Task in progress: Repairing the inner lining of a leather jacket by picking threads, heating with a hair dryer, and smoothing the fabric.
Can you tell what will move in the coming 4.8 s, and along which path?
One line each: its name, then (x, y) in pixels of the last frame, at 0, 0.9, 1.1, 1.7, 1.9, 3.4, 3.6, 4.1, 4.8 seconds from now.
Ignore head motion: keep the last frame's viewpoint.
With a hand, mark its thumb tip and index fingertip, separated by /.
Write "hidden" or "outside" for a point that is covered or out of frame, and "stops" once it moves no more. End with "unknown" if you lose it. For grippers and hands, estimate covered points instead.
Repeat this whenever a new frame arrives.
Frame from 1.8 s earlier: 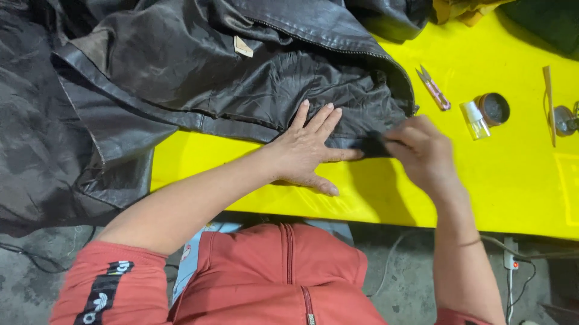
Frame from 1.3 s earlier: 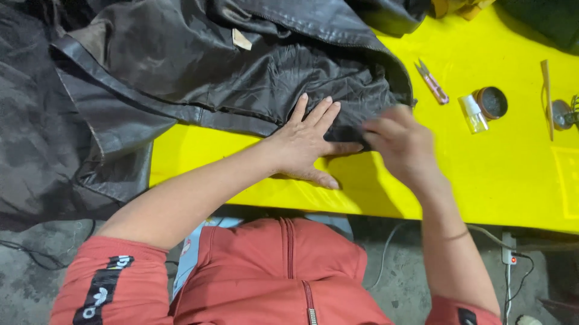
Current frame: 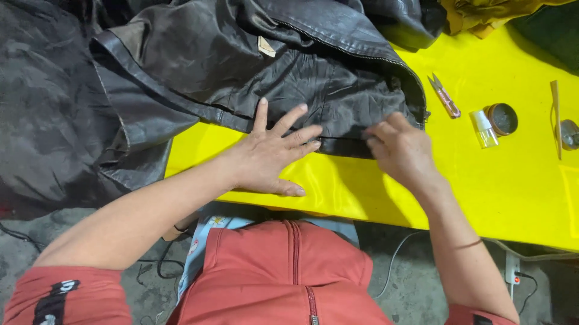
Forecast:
small grey pumice stone: (367, 135) (340, 132) (306, 133) (382, 132) (381, 138) (426, 134) (462, 134) (463, 143) (463, 143)
left hand: (301, 195)/(313, 148) (303, 195)/(309, 155) (301, 196)/(308, 155) (354, 155)/(357, 135) (362, 159)/(369, 118) (341, 163)/(339, 117) (323, 139)/(321, 106) (266, 151)/(272, 145) (284, 101)/(280, 109)
right hand: (365, 147)/(365, 140) (336, 139)/(336, 131) (313, 141)/(311, 133) (379, 137)/(377, 127) (380, 145)/(377, 131) (425, 139)/(426, 126) (456, 129)/(458, 125) (353, 135)/(357, 110) (386, 95)/(385, 94)

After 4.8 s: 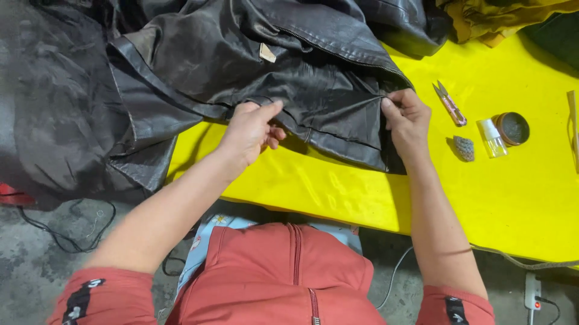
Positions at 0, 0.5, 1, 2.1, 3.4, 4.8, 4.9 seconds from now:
left hand: (281, 102)/(278, 111) (263, 104)/(269, 106) (286, 118)/(280, 116) (267, 103)/(249, 99) (315, 134)/(296, 109) (301, 179)/(293, 191) (324, 206)/(304, 214)
right hand: (385, 100)/(384, 98) (388, 101)/(389, 99) (303, 114)/(306, 88) (289, 140)/(280, 108) (354, 133)/(358, 119) (343, 176)/(353, 130) (353, 164)/(353, 130)

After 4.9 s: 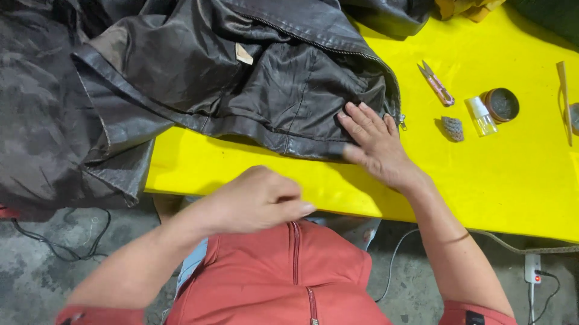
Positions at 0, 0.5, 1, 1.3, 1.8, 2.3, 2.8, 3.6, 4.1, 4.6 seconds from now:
small grey pumice stone: (452, 128) (452, 128) (452, 128) (452, 128) (452, 128) (452, 128) (388, 137) (416, 141) (401, 159) (379, 148)
left hand: (311, 197)/(291, 207) (307, 165)/(310, 124) (308, 169)/(307, 121) (309, 169)/(307, 119) (339, 158)/(350, 126) (338, 159)/(352, 118) (337, 161)/(348, 118) (337, 162)/(343, 117) (337, 162)/(346, 114) (338, 162)/(348, 111)
right hand: (340, 152)/(339, 117) (343, 146)/(347, 110) (353, 146)/(351, 119) (348, 152)/(347, 118) (347, 154)/(354, 111) (460, 123)/(465, 109) (385, 142)/(385, 125) (407, 145)/(405, 134) (402, 161)/(395, 152) (384, 153)/(377, 146)

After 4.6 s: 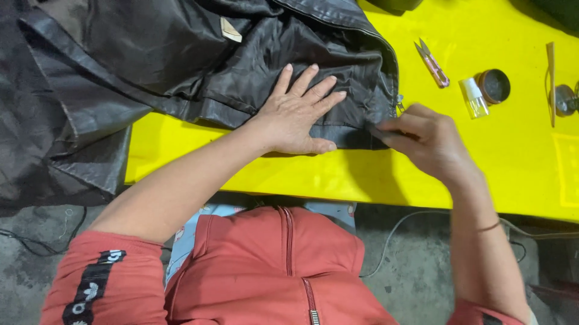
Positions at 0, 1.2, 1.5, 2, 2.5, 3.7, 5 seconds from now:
small grey pumice stone: (378, 132) (342, 118) (339, 116) (353, 120) (336, 126) (289, 133) (334, 128)
left hand: (334, 147)/(344, 91) (312, 139)/(319, 102) (303, 151)/(307, 108) (303, 153)/(306, 97) (302, 151)/(306, 89) stops
right hand: (382, 137)/(375, 130) (338, 126)/(336, 109) (335, 125)/(332, 110) (351, 132)/(344, 119) (336, 134)/(329, 123) (303, 140)/(293, 130) (343, 136)/(337, 127)

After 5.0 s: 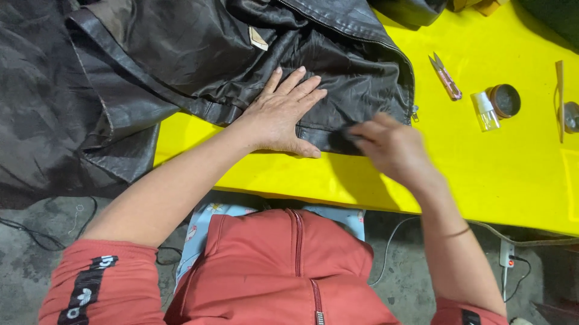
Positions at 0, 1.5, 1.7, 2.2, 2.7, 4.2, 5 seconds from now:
small grey pumice stone: (352, 135) (290, 126) (293, 129) (308, 114) (333, 93) (374, 144) (410, 120)
left hand: (319, 159)/(322, 96) (295, 152)/(299, 94) (296, 153)/(302, 79) (298, 154)/(297, 67) (299, 154)/(297, 67) (339, 153)/(344, 99) (342, 142)/(347, 111)
right hand: (359, 143)/(353, 135) (297, 138)/(288, 125) (300, 134)/(292, 125) (313, 120)/(307, 109) (330, 101)/(326, 90) (377, 145)/(369, 131) (405, 128)/(404, 112)

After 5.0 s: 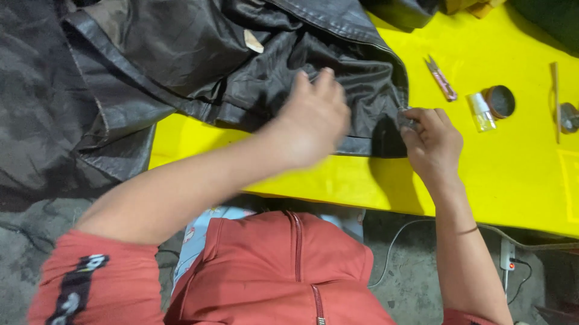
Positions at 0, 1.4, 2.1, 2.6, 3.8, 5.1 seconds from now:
small grey pumice stone: (406, 120) (396, 125) (297, 131) (335, 133) (367, 137) (383, 133)
left hand: (339, 142)/(344, 112) (311, 154)/(319, 102) (306, 157)/(317, 95) (305, 155)/(320, 88) (306, 159)/(323, 95) (357, 155)/(369, 85)
right hand: (401, 128)/(401, 113) (390, 137)/(387, 120) (309, 137)/(301, 122) (346, 140)/(337, 126) (373, 145)/(370, 132) (387, 140)/(386, 124)

